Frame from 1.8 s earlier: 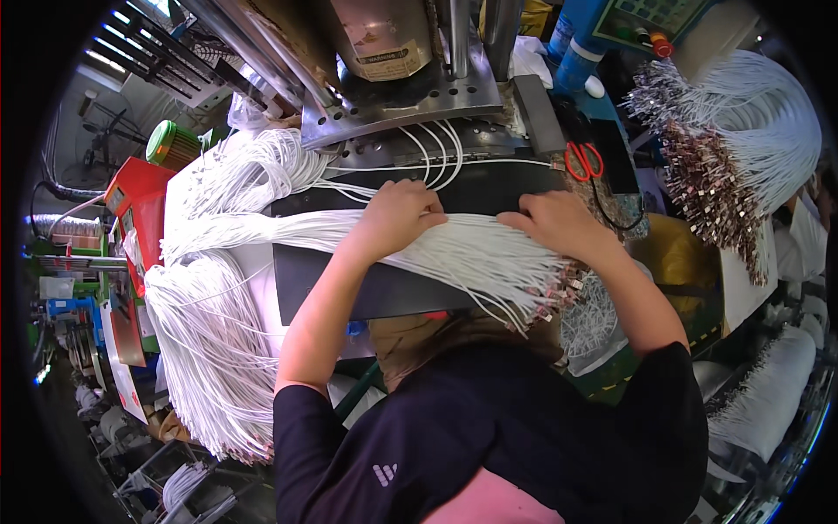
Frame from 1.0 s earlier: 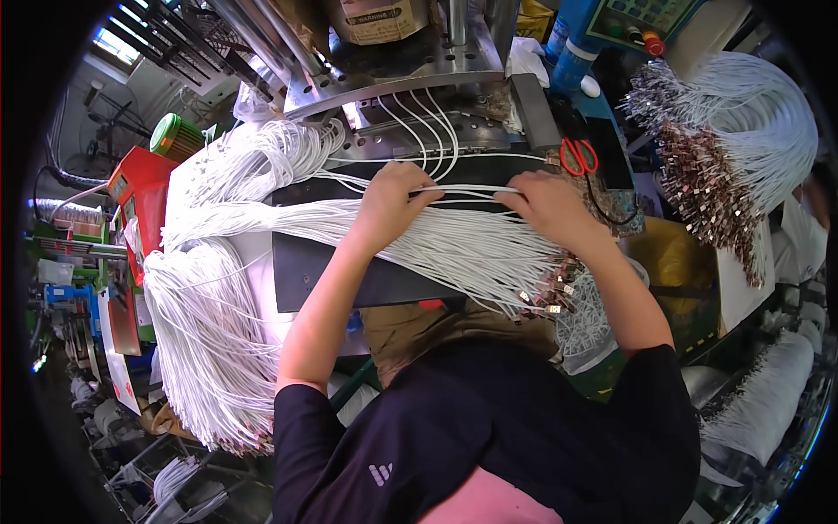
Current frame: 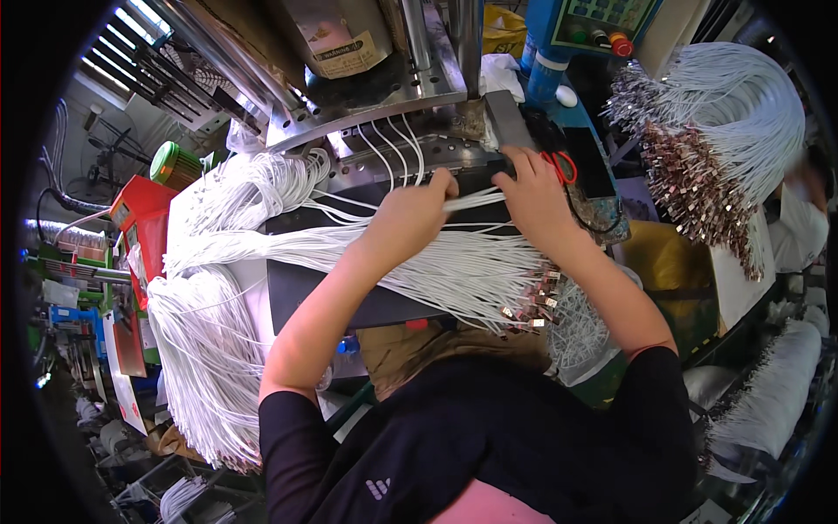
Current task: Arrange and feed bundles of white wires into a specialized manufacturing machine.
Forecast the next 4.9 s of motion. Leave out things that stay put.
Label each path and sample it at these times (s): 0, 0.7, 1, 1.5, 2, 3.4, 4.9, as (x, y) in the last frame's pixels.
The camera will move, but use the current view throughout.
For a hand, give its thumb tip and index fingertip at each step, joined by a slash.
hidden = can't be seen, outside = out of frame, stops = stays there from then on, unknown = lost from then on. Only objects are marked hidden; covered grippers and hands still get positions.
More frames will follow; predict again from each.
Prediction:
four white USB cables: (401, 155) (401, 155) (401, 155) (401, 155) (401, 155) (401, 155) (350, 149)
four white USB cables: (469, 200) (422, 231) (429, 233) (444, 238) (445, 237) (442, 243) (442, 248)
metal connector jig bar: (482, 166) (445, 150) (462, 189) (458, 173) (459, 176) (468, 183) (440, 199)
left hand: (447, 202)/(446, 188) (435, 185)/(446, 189) (441, 183)/(451, 187) (467, 198)/(466, 208) (460, 200)/(460, 212) (442, 204)/(438, 218) (341, 168)/(331, 163)
right hand: (507, 184)/(500, 167) (449, 169)/(439, 151) (466, 189)/(460, 171) (473, 180)/(468, 179) (472, 188)/(466, 181) (475, 209)/(475, 194) (413, 86)/(415, 75)

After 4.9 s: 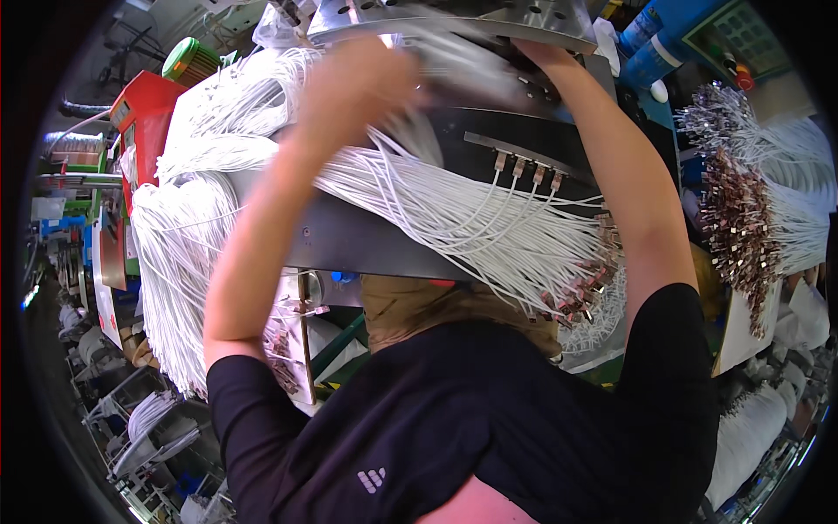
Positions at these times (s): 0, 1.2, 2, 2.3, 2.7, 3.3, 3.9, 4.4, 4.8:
four white USB cables: (504, 210) (471, 85) (461, 112) stops
metal connector jig bar: (504, 72) (514, 99) stops
left hand: (402, 79)/(390, 71) (487, 75)/(471, 85) (447, 53)/(441, 26) (447, 55)/(440, 24) (445, 55)/(436, 24) (436, 88)/(426, 79) (351, 278)/(360, 278) (330, 272)/(336, 267) (381, 285)/(408, 302)
right hand: (499, 16)/(503, 6) (499, 6)/(498, 7) (460, 55)/(467, 29) (476, 49)/(487, 25) (479, 53)/(491, 31) (564, 102)/(553, 84) (548, 311)/(552, 310) (546, 306)/(535, 290) (617, 270)/(599, 286)

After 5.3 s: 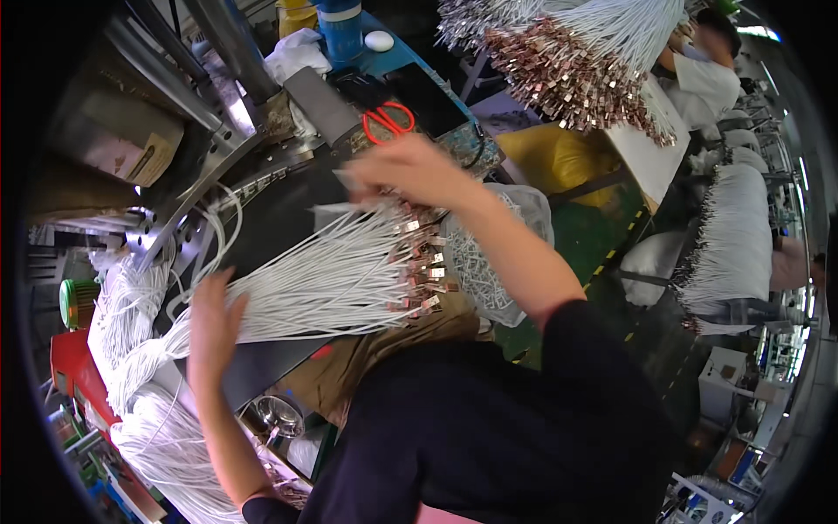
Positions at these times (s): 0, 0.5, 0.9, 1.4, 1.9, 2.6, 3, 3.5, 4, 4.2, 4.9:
four white USB cables: hidden (271, 232) (217, 241) (275, 231) (267, 252) (274, 279) (280, 277) (284, 277) stops
metal connector jig bar: (262, 181) (262, 181) (262, 181) (262, 181) (262, 181) (248, 186) (266, 178) (267, 180) (281, 191) (278, 185) (286, 192)
left hand: (244, 292)/(229, 267) (241, 284)/(225, 282) (210, 277)/(210, 277) (273, 256)/(262, 258) (263, 300)/(258, 295) (257, 210)/(270, 206) (277, 214)/(286, 215) (281, 215)/(288, 220) (297, 216)/(296, 224) (276, 215)/(283, 222) (284, 218)/(294, 227)
right hand: (369, 172)/(372, 198) (455, 202)/(461, 173) (271, 216)/(262, 195) (349, 189)/(340, 182) (333, 181)/(323, 169) (295, 180)/(275, 161) (296, 179)/(284, 181) (294, 182)/(286, 180) (290, 203)/(291, 190) (288, 199)/(290, 187) (299, 206)/(299, 192)

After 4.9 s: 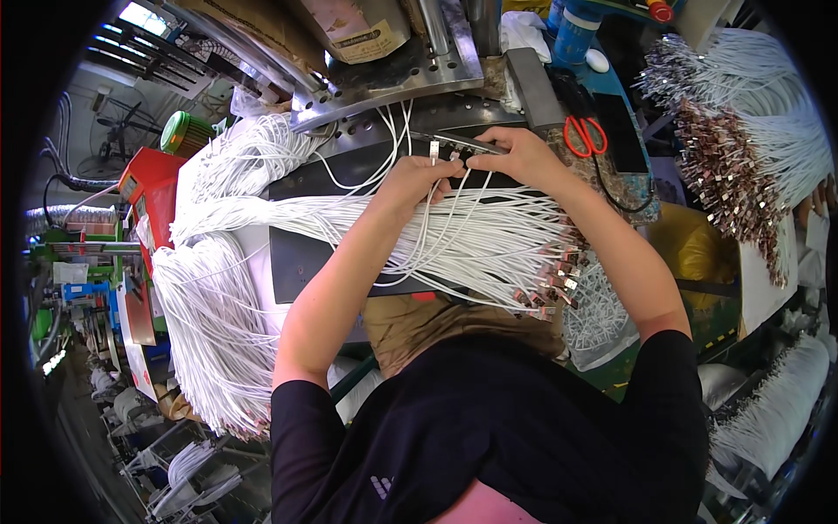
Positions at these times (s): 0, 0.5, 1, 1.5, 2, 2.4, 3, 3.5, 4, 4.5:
four white USB cables: (395, 139) (395, 139) (396, 105) (375, 146) (267, 167) hidden hidden hidden hidden hidden
four white USB cables: (443, 216) (449, 212) (459, 223) (459, 223) (459, 223) (443, 191) (417, 138) stops
metal connector jig bar: hidden hidden hidden hidden (414, 120) (459, 128) stops
metal connector jig bar: (469, 143) (473, 141) (461, 158) (461, 158) (461, 158) (432, 135) hidden hidden hidden hidden
left hand: (460, 164)/(461, 176) (446, 164)/(447, 177) (428, 105)/(408, 107) (405, 116)/(398, 118) (293, 175)/(298, 165) (462, 222)/(454, 213) (410, 101)/(406, 101) (386, 90)/(377, 67) (383, 320)/(391, 335) (370, 316)/(380, 319)
right hand: (476, 162)/(478, 150) (485, 163)/(487, 152) (469, 122)/(469, 104) (429, 38)/(433, 23) (471, 114)/(467, 93) (485, 131)/(478, 113) (418, 46)/(426, 36) (410, 82)/(413, 61) (663, 211)/(651, 218) (578, 318)/(588, 301)

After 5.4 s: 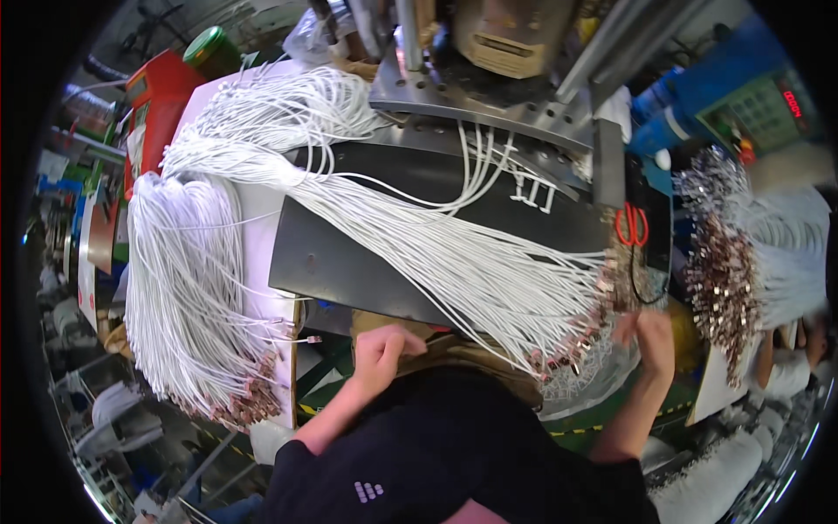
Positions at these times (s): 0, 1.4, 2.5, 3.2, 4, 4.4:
four white USB cables: hidden (491, 205) (490, 268) (476, 246) (481, 248) (484, 250)
metal connector jig bar: (530, 166) (530, 166) hidden (527, 186) (534, 177) (531, 190)
left hand: (408, 328)/(420, 338) (437, 193)/(429, 190) (549, 256)/(548, 264) (511, 197)/(517, 200) (523, 212)/(520, 222) (531, 218)/(527, 228)
right hand: (643, 315)/(621, 331) (538, 249)/(537, 215) (547, 207)/(534, 196) (547, 206)/(547, 181) (550, 205)/(540, 188) (541, 213)/(535, 191)

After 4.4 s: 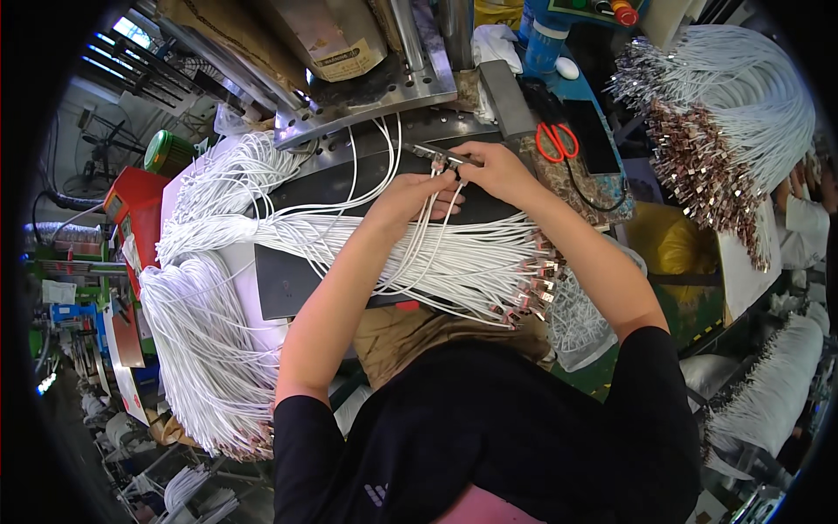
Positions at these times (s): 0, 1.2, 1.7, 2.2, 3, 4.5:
four white USB cables: (384, 155) (384, 155) (384, 155) (389, 156) (255, 189) hidden
four white USB cables: (427, 225) (433, 222) (436, 228) (444, 233) (444, 233) (404, 152)
white plastic molding runner: hidden hidden hidden hidden (418, 142) (444, 149)
left hand: (451, 179)/(455, 190) (435, 167)/(442, 182) (439, 170)/(444, 187) (402, 116)/(386, 124) (264, 179)/(264, 179) (355, 110)/(343, 89)
right hand: (461, 171)/(452, 155) (465, 177)/(464, 162) (464, 183)/(463, 171) (414, 69)/(418, 58) (446, 126)/(444, 106) (375, 112)/(381, 79)

